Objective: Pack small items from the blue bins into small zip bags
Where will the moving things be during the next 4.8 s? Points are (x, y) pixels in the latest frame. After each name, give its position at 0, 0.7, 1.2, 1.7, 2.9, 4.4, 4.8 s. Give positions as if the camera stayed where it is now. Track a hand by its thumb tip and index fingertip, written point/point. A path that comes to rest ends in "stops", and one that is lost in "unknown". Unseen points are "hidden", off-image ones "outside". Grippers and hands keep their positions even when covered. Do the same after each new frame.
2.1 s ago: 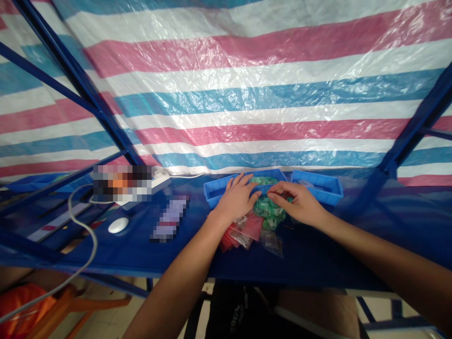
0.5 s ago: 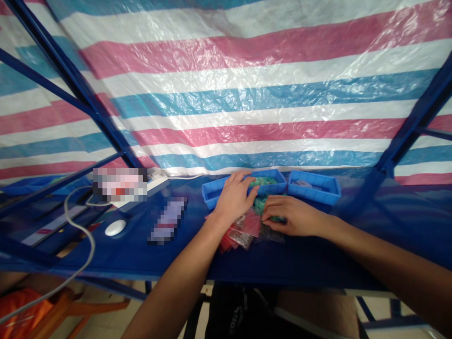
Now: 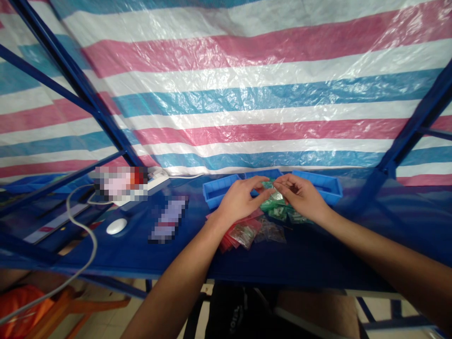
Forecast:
green zip bag: (272, 195) (272, 183) (273, 186) (271, 188) (272, 187) (271, 187) (274, 191)
left hand: (274, 193)/(273, 182) (275, 194)/(276, 176) (271, 190)/(276, 185) (273, 190)/(276, 179) (274, 196)/(278, 177) (271, 190)/(272, 170) (266, 190)/(277, 182)
right hand: (275, 186)/(274, 187) (275, 187)/(276, 180) (278, 180)/(271, 184) (275, 186)/(277, 189) (278, 181)/(284, 192) (277, 184)/(278, 191) (278, 181)/(277, 185)

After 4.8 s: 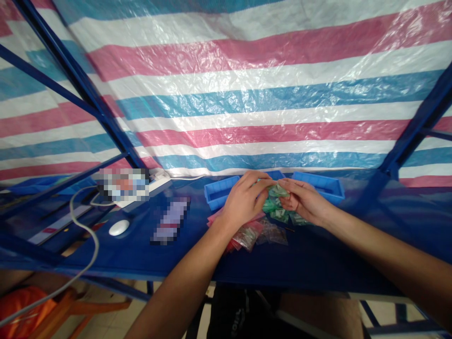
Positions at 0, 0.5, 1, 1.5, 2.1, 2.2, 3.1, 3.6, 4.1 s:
green zip bag: (276, 192) (273, 183) (277, 188) (273, 185) (279, 186) (279, 186) (277, 186) (272, 179) (261, 182)
left hand: (268, 191)/(279, 183) (268, 188)/(265, 195) (276, 196)/(279, 181) (272, 190)/(272, 170) (279, 196)/(282, 184) (277, 194)/(281, 186) (275, 193)/(278, 184) (270, 186)/(266, 166) (348, 260)/(366, 262)
right hand: (280, 182)/(279, 186) (282, 182)/(280, 188) (282, 179)/(286, 190) (282, 181)/(282, 189) (283, 178)/(291, 192) (283, 178)/(289, 191) (282, 178)/(289, 192) (280, 179)/(285, 181) (266, 189)/(263, 184)

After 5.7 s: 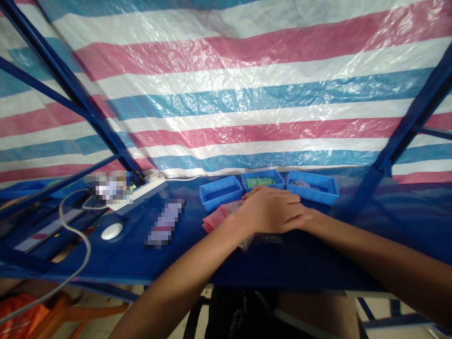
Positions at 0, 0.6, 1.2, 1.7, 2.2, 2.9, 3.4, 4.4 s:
pink zip bag with small parts: (239, 212) (245, 211) (262, 189) (274, 189) (267, 188) (265, 186) (269, 180) (272, 181)
left hand: (310, 220)/(299, 217) (260, 184)/(252, 194) (264, 186)/(263, 177) (271, 192)/(270, 185) (267, 186)/(266, 185) (259, 181)/(254, 173) (267, 188)/(270, 187) (275, 191)/(274, 183)
right hand: (258, 217)/(253, 213) (259, 222)/(249, 220) (273, 187)/(273, 186) (272, 189)/(276, 180) (273, 188)/(272, 186) (273, 185)/(276, 185) (277, 182)/(270, 186) (273, 190)/(274, 187)

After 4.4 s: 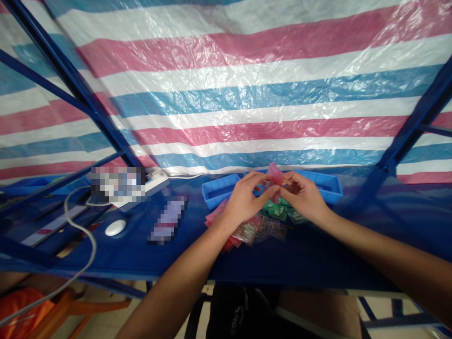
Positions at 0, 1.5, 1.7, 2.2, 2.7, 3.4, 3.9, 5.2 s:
pink zip bag with small parts: (275, 179) (227, 181) (224, 184) (229, 185) (233, 186) (233, 187) hidden hidden
pink zip bag with small parts: (246, 232) (246, 232) (246, 232) (246, 232) (246, 232) (246, 234) (252, 229) (261, 197)
left hand: (278, 189)/(277, 181) (224, 179)/(221, 169) (223, 184)/(223, 174) (224, 187)/(230, 182) (236, 186)/(233, 193) (236, 174)/(234, 183) (252, 184)/(254, 188) (246, 182)/(256, 182)
right hand: (276, 188)/(277, 185) (277, 184)/(275, 181) (276, 186)/(273, 183) (273, 189)/(271, 185) (264, 228)/(252, 214) (255, 248)/(247, 241) (260, 224)/(253, 223) (279, 188)/(271, 188)

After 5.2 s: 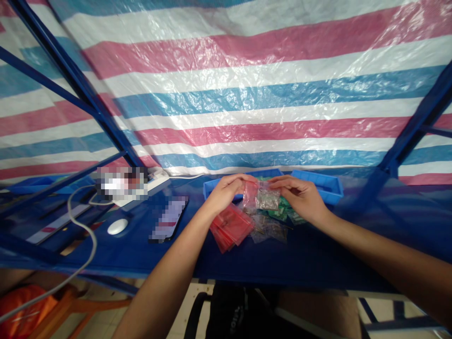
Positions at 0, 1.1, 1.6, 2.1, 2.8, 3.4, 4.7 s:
pink zip bag with small parts: (261, 197) (262, 200) (265, 193) (272, 193) (262, 198) (260, 189) (227, 182)
left hand: (246, 182)/(256, 182) (263, 193)/(261, 184) (259, 186)/(255, 175) (265, 190)/(260, 189) (265, 190)/(268, 188) (257, 183)/(253, 163) (222, 182)/(221, 177)
right hand: (279, 189)/(271, 189) (270, 193)/(269, 191) (273, 188)/(273, 188) (273, 189)/(273, 189) (272, 191)/(271, 189) stops

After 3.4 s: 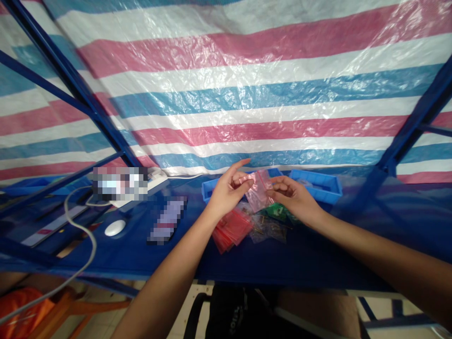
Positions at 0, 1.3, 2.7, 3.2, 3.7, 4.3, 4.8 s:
pink zip bag with small parts: (258, 189) (226, 183) hidden hidden (216, 190) stops
clear zip bag with small parts: (260, 227) (260, 227) (260, 227) (262, 223) (264, 212) (262, 211) (264, 208)
left hand: (255, 183)/(252, 163) (220, 182)/(219, 177) (236, 184)/(227, 199) (243, 181)/(243, 185) (263, 200)/(267, 192) (264, 193)/(264, 193) (260, 189)/(260, 189)
right hand: (268, 193)/(269, 185) (268, 191)/(269, 185) (261, 248)/(248, 222) (262, 227)/(257, 226) (268, 197)/(264, 199) (267, 196)/(265, 195) (267, 194)/(267, 199)

